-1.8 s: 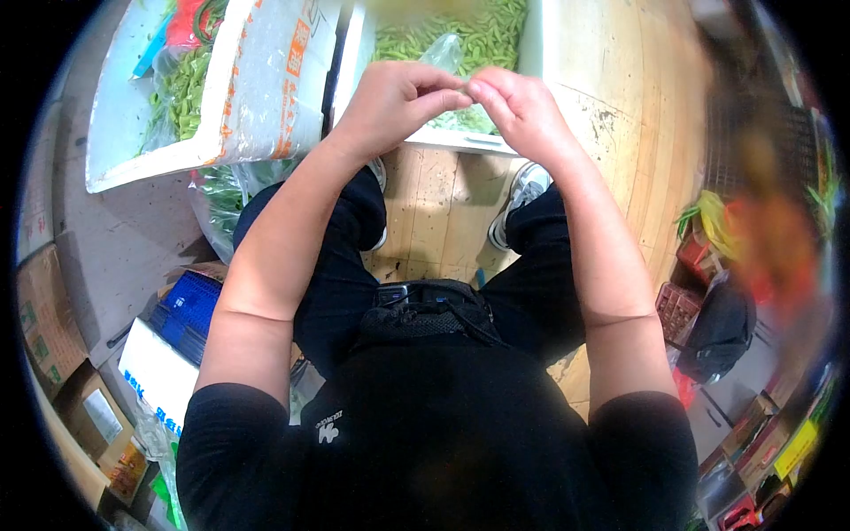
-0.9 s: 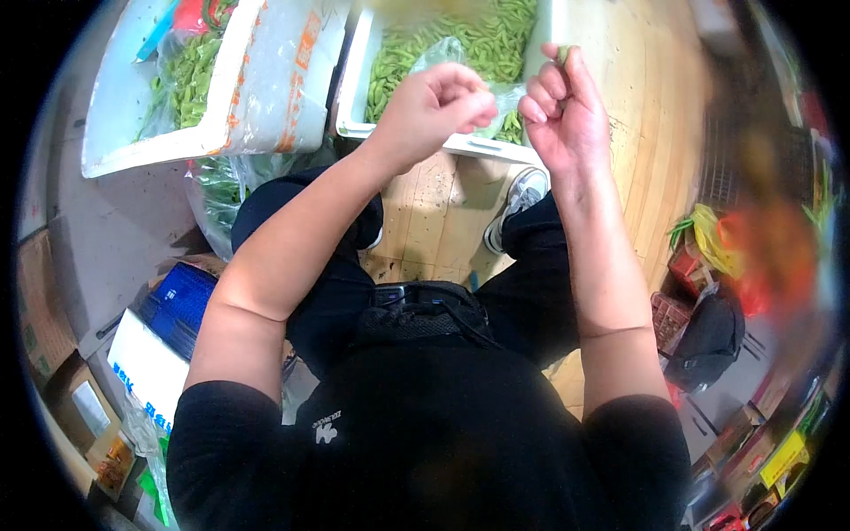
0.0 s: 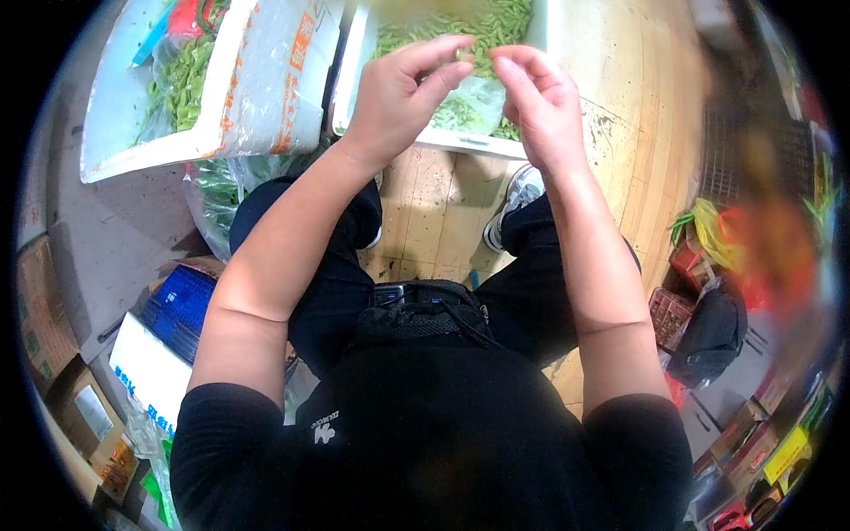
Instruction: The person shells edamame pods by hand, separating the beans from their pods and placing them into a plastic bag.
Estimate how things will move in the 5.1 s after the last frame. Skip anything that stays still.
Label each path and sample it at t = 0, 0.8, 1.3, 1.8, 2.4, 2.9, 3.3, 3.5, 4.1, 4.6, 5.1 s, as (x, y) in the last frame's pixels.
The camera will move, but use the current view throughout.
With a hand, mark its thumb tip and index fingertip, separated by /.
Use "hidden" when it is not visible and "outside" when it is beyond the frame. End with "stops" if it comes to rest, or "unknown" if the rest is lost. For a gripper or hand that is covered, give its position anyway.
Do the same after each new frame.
green edamame pod: (465, 56) (466, 79) (467, 81) (484, 90) (474, 98) (373, 46) (184, 42) hidden hidden hidden hidden
green edamame pod: hidden hidden hidden hidden hidden hidden hidden (409, 57) (478, 72) (474, 71) (480, 80)
left hand: (465, 72)/(465, 42) (473, 93)/(474, 79) (476, 93)/(478, 82) (465, 85)/(475, 85) (459, 80)/(471, 83) (367, 9)/(366, 29) (163, 40)/(187, 19) (405, 32)/(424, 36) (471, 86)/(474, 68) (464, 88)/(466, 69) (475, 92)/(477, 80)
right hand: (498, 64)/(489, 59) (487, 82)/(479, 74) (497, 73)/(487, 77) (486, 92)/(474, 67) (485, 99)/(485, 80) (535, 74)/(525, 66) (536, 62)/(522, 62) (528, 64)/(504, 55) (490, 81)/(491, 68) (489, 76)/(484, 73) (497, 73)/(489, 75)

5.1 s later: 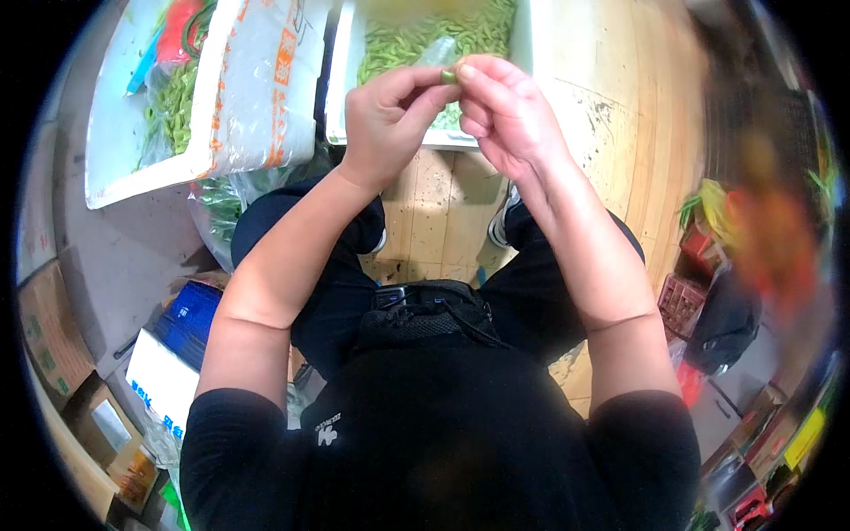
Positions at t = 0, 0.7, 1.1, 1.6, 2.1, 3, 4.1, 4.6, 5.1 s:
clear plastic bag of shelled beans: (445, 114) (445, 114) (445, 114) (445, 114) (445, 114) (445, 114) (451, 101) (430, 89) (431, 103)
green edamame pod: (450, 77) (454, 71) (453, 81) (458, 97) (453, 84) hidden hidden hidden hidden
handful of shelled edamame beans: hidden hidden hidden hidden hidden (622, 73) (495, 104) hidden hidden
left hand: (447, 90)/(448, 77) (449, 83)/(458, 73) (439, 81)/(456, 81) (449, 93)/(459, 99) (438, 81)/(450, 83) outside (438, 85)/(446, 95) (447, 96)/(456, 93) (450, 198)/(427, 198)
right hand: (465, 68)/(458, 71) (469, 67)/(459, 73) (470, 77)/(461, 61) (467, 100)/(456, 81) (466, 81)/(466, 71) (652, 55)/(635, 43) (502, 75)/(487, 75) (451, 84)/(436, 100) (481, 59)/(483, 63)

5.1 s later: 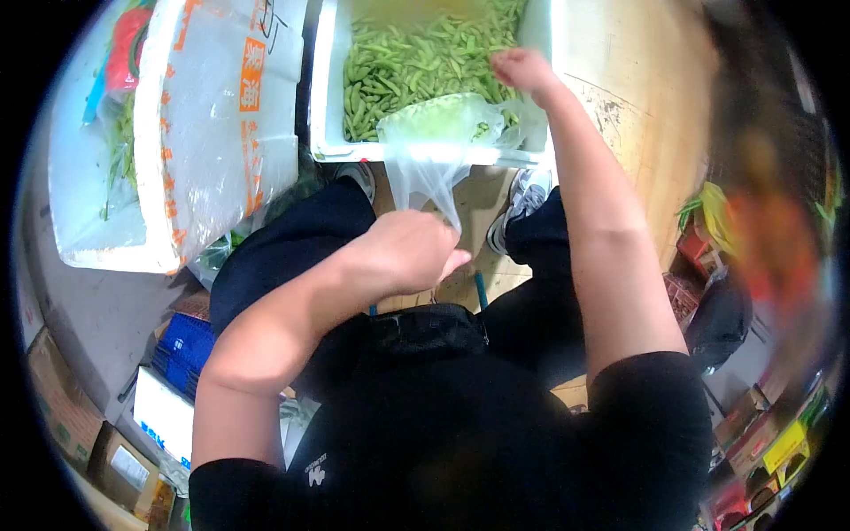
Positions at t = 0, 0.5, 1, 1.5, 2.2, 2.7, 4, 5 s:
clear plastic bag of shelled beans: (441, 139) (431, 131) (431, 131) (446, 123) (471, 134) stops
green edamame pod: hidden hidden hidden (529, 44) (515, 92) (500, 99) (509, 166) (515, 129)
green edamame pod: hidden hidden hidden hidden (419, 109) hidden hidden (415, 127)
left hand: (463, 258)/(435, 251) (444, 262)/(420, 257) (445, 257)/(424, 249) (471, 189)/(457, 163) (410, 69)/(434, 63) (475, 79)/(481, 75) (482, 138)/(505, 190) (490, 132)/(513, 130)
right hand: (492, 61)/(493, 64) (461, 87)/(482, 82) (474, 87)/(474, 80) (521, 43)/(518, 24) (520, 119)/(514, 58) (520, 88)/(493, 62) (541, 174)/(518, 193) (533, 150)/(530, 151)

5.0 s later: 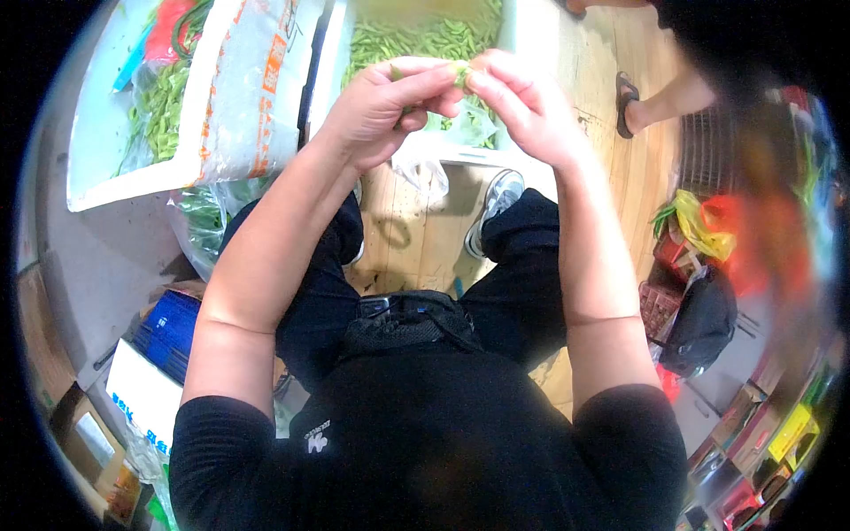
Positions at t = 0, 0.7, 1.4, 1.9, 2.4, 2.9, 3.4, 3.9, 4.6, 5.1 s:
green edamame pod: (460, 73) (434, 66) (454, 78) (467, 85) (483, 94) (472, 73) (474, 77) (471, 86) (460, 69) (444, 72)
green edamame pod: (396, 73) (379, 64) (396, 73) (408, 79) (410, 79) (404, 87) (403, 84) (404, 89) (391, 81) (393, 81)
left hand: (442, 73)/(459, 76) (420, 52)/(433, 54) (382, 33)/(402, 26) (454, 86)/(456, 77) (454, 88)/(455, 83) (454, 92)/(452, 79) (446, 82)/(453, 86) (445, 89)/(453, 94) (435, 80)/(439, 80) (434, 82)/(440, 79)
right hand: (471, 82)/(472, 90) (444, 13)/(435, 15) (128, 89)/(123, 78) (467, 93)/(463, 77) (500, 76)/(486, 65) (465, 78)/(461, 64) (472, 77)/(460, 63) (489, 86)/(468, 70) (471, 78)/(477, 58) (456, 86)/(457, 73)

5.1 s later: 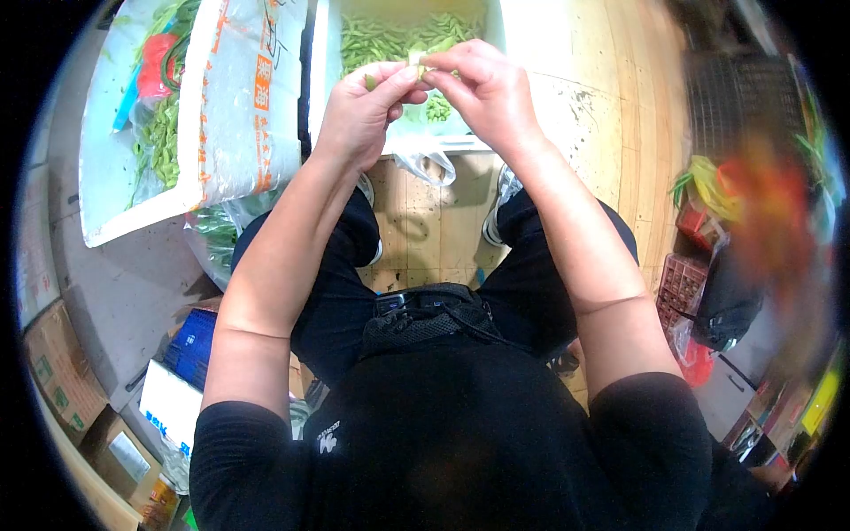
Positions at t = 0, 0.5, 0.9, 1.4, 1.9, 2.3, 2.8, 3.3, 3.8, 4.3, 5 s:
clear plastic bag of shelled beans: (436, 117) (436, 117) (436, 117) (436, 117) (436, 117) (436, 117) (436, 117) (436, 117) (436, 117) (448, 102) (429, 116)
green edamame pod: (418, 64) (415, 64) (234, 18) hidden hidden hidden hidden hidden hidden hidden hidden
green edamame pod: (371, 81) (371, 84) (263, 76) (366, 75) (400, 79) (422, 75) (404, 96) (390, 114) hidden hidden hidden
left hand: (410, 75)/(418, 71) (415, 75)/(419, 76) (225, 35)/(244, 33) (323, 37)/(368, 29) (381, 51)/(399, 40) (414, 86)/(418, 66) (410, 90)/(410, 66) (393, 124)/(402, 112) (427, 167)/(441, 149) (435, 161)/(439, 156) (441, 148)/(444, 139)
right hand: (432, 75)/(431, 62) (431, 83)/(436, 68) (489, 59)/(486, 50) (440, 74)/(433, 69) (410, 99)/(415, 84) (429, 83)/(428, 81) (474, 115)/(476, 120) (502, 184)/(501, 182) (494, 187)/(495, 190) (480, 191)/(482, 190) (468, 152)/(460, 152)

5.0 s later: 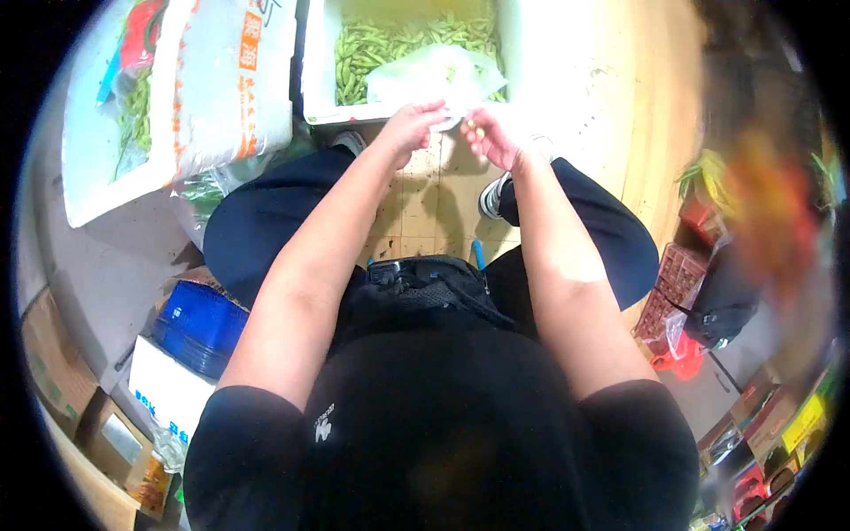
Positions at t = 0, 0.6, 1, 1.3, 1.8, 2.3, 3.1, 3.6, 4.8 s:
clear plastic bag of shelled beans: (433, 78) (412, 97) (408, 108) stops
green edamame pod: hidden hidden (389, 87) (445, 41) (441, 53) (448, 63) outside (463, 21) (450, 27)
left hand: (445, 114)/(448, 105) (394, 94)/(400, 98) (343, 12)/(414, 30) (429, 39)/(445, 44) (439, 52)/(432, 65) (437, 49)/(447, 77) (457, 57)/(463, 61) (454, 38)/(473, 24) (445, 43)/(450, 38)
right hand: (474, 119)/(465, 119) (457, 44)/(452, 34) (412, 85)/(390, 56) (458, 47)/(449, 29) (444, 64)/(458, 60) (460, 51)/(458, 76) outside (478, 9)/(467, 11) (467, 24)/(453, 16)

